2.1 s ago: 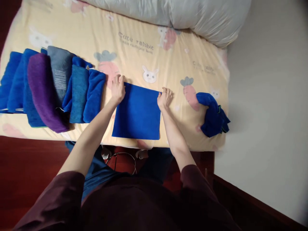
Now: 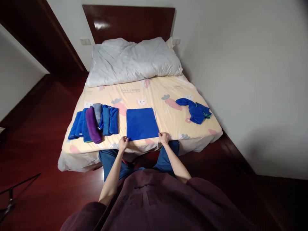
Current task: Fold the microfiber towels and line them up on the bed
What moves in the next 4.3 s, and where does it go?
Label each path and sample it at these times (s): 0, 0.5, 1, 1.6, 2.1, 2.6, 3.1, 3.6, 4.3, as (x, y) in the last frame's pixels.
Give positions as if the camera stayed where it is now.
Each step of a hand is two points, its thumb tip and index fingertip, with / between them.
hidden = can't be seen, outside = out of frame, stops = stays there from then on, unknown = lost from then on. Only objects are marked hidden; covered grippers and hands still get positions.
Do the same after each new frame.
right hand: (159, 133)/(159, 135) (157, 134)/(159, 136) (157, 137)/(161, 138) (160, 140)/(156, 138) (158, 139)/(154, 136) (158, 138)/(156, 137) (157, 134)/(158, 138) (157, 134)/(158, 137) (158, 136)/(158, 132)

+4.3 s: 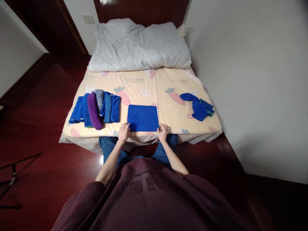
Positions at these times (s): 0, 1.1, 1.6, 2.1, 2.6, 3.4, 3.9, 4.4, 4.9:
left hand: (130, 128)/(131, 124) (126, 134)/(132, 130) (124, 137)/(129, 132) (126, 130)/(127, 131) (126, 129)/(126, 130) (125, 128)/(125, 127) (131, 134)/(134, 126) (127, 131)/(133, 127) (126, 130)/(127, 128)
right hand: (158, 128)/(159, 124) (158, 134)/(153, 131) (160, 136)/(155, 132) (158, 130)/(158, 132) (158, 129)/(158, 130) (159, 127)/(160, 126) (155, 133)/(151, 128) (157, 131)/(151, 128) (158, 131)/(156, 129)

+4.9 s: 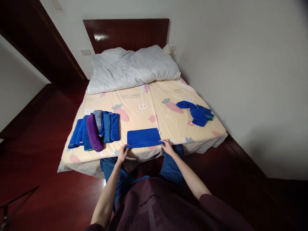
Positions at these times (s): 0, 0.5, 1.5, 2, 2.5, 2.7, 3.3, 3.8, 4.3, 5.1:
left hand: (128, 148)/(129, 145) (129, 147)/(128, 146) (128, 145)/(128, 141) (130, 147)/(134, 140) (128, 151)/(134, 145) (128, 153)/(133, 145) (128, 147)/(128, 145) (127, 145)/(126, 143) (127, 144)/(126, 143) (138, 156)/(137, 153)
right hand: (162, 144)/(158, 142) (160, 141)/(163, 144) (160, 139)/(161, 136) (159, 143)/(155, 138) (162, 146)/(155, 142) (163, 146)/(156, 141) (158, 140)/(161, 142) (157, 138)/(162, 141) (158, 138)/(160, 141) (157, 138)/(154, 135)

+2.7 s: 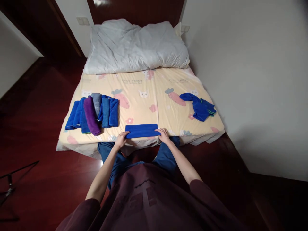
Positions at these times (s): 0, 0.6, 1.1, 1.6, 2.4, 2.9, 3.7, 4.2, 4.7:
blue microfiber towel: (142, 131) (141, 130) (141, 130) (141, 129) (141, 130) (140, 131) (126, 115) (118, 109) (118, 111)
left hand: (125, 139)/(130, 132) (125, 133)/(126, 131) (125, 132)/(124, 130) (125, 131)/(124, 129) (135, 143)/(134, 140) (133, 127)/(135, 129) (127, 107)/(126, 108) (123, 109)/(116, 102) (120, 111)/(116, 106)
right hand: (161, 136)/(154, 130) (157, 130)/(159, 132) stops

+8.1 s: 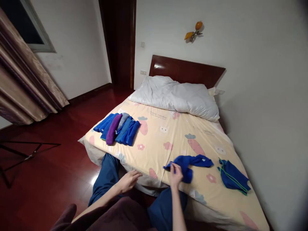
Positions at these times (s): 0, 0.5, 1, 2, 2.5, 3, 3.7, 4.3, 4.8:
long blue microfiber towel: (187, 164) (155, 166) (151, 167) (134, 175) (132, 166) (122, 166) (156, 192) (161, 196) (157, 198)
left hand: (137, 180)/(144, 177) (145, 187)/(151, 178) (139, 190)/(143, 179) (113, 156)/(117, 150) unknown
right hand: (173, 166)/(171, 165) (146, 180)/(144, 178) (137, 179)/(134, 178) (161, 189)/(156, 184) (192, 201)/(187, 193) (183, 200)/(181, 199) (197, 213)/(194, 208) (176, 197)/(175, 193) (179, 202)/(179, 202)

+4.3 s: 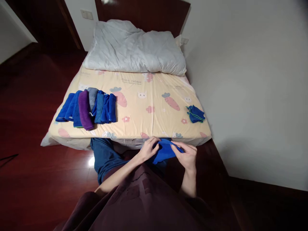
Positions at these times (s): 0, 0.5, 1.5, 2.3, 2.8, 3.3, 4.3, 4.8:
long blue microfiber towel: (165, 150) (163, 153) (161, 148) (142, 139) (146, 136) (156, 135) (154, 118) (154, 120)
left hand: (159, 143)/(161, 142) (156, 154)/(156, 148) (109, 141)/(112, 138) (86, 124)/(88, 122) (86, 138)/(91, 138) (114, 106)/(113, 109) (119, 128)/(122, 128) (122, 129)/(122, 131)
right hand: (172, 144)/(170, 142) (174, 147)/(174, 146) (214, 151)/(214, 151) (204, 134)/(204, 135) (207, 151)/(206, 149) (207, 125)/(207, 125) (186, 128)/(185, 129) (188, 133)/(186, 132)

